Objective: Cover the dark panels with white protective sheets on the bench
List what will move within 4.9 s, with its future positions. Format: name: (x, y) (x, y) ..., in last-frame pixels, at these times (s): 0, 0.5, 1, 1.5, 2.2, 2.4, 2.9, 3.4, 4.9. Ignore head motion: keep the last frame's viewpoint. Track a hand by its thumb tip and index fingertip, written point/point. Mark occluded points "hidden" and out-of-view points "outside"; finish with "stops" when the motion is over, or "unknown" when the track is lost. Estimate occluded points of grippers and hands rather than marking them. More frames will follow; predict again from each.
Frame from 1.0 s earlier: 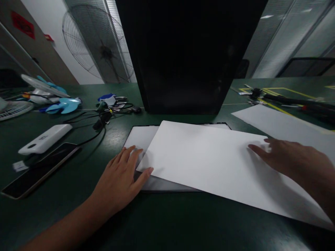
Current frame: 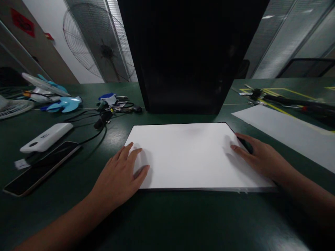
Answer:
translucent white film sheet: (293, 132) (310, 133) (269, 151) (211, 162) (180, 155) (188, 151) (192, 153) (192, 153) (195, 155)
left hand: (146, 165)/(141, 152) (156, 185)/(160, 160) (157, 188)/(160, 160) (152, 184)/(165, 181) (135, 158)/(140, 159) (126, 141)/(132, 142) (131, 149)/(127, 151) (130, 143)/(129, 135) (134, 149)/(132, 137)

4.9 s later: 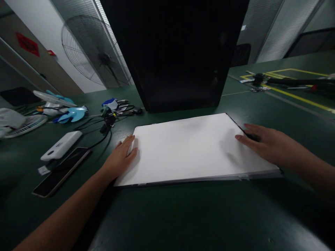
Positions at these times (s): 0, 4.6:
opaque white sheet: (187, 148) (243, 124)
translucent white film sheet: (187, 147) (236, 126)
left hand: (136, 148)/(134, 137) (165, 188)/(175, 177)

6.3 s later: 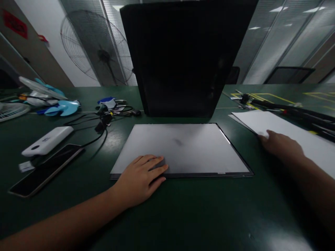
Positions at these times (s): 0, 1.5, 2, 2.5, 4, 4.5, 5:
opaque white sheet: (293, 136) hidden hidden (267, 118) hidden (188, 152) (197, 149)
left hand: (163, 178)/(168, 167) (161, 178)/(168, 166) (161, 187)/(173, 168) (158, 184)/(170, 166) (129, 135)/(132, 131) (132, 145)/(135, 133) (131, 141)/(133, 133)

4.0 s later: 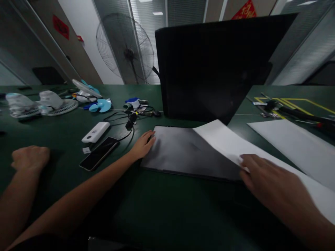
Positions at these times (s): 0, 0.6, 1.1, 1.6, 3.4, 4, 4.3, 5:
opaque white sheet: hidden (200, 157) (207, 155) (200, 152) (199, 155) stops
translucent white film sheet: hidden hidden hidden hidden (291, 143) (241, 165) (229, 165) (198, 160)
left hand: (155, 138)/(156, 133) (157, 146)/(158, 135) (156, 143)/(157, 135) (153, 146)/(159, 138) (156, 145)/(159, 139) (157, 144)/(159, 137) (161, 151)/(160, 137) (160, 149)/(163, 140)

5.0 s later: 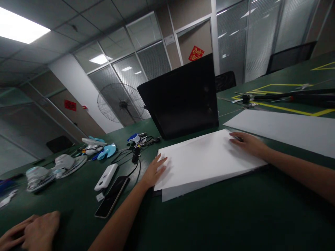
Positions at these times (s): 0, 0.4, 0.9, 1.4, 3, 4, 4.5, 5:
translucent white film sheet: (285, 129) (285, 129) (285, 129) (285, 129) (261, 111) (230, 149) stops
right hand: (232, 140)/(231, 136) (235, 138)/(233, 137) (232, 145)/(228, 140) (232, 146)/(229, 141) (251, 126)/(254, 116) (222, 172)/(211, 167) (222, 171)/(211, 166) (226, 150)/(220, 147)

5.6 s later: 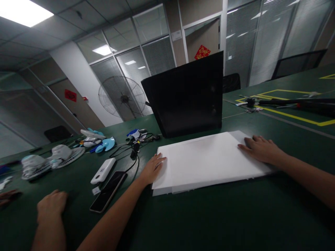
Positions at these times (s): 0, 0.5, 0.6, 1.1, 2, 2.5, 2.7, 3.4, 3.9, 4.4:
translucent white film sheet: (217, 160) (208, 165) (206, 166) (203, 162) (202, 161) stops
left hand: (163, 163)/(166, 159) (165, 167)/(165, 157) (166, 169)/(166, 157) (161, 162)/(163, 157) (163, 161)/(163, 155) (161, 148)/(160, 145) (161, 150)/(161, 145) stops
right hand: (239, 145)/(246, 144) (231, 148)/(231, 142) (232, 145)/(232, 139) (237, 141)/(237, 137) (231, 149)/(229, 139) (225, 189)/(207, 168) (223, 186)/(207, 169) (219, 184)/(207, 170) stops

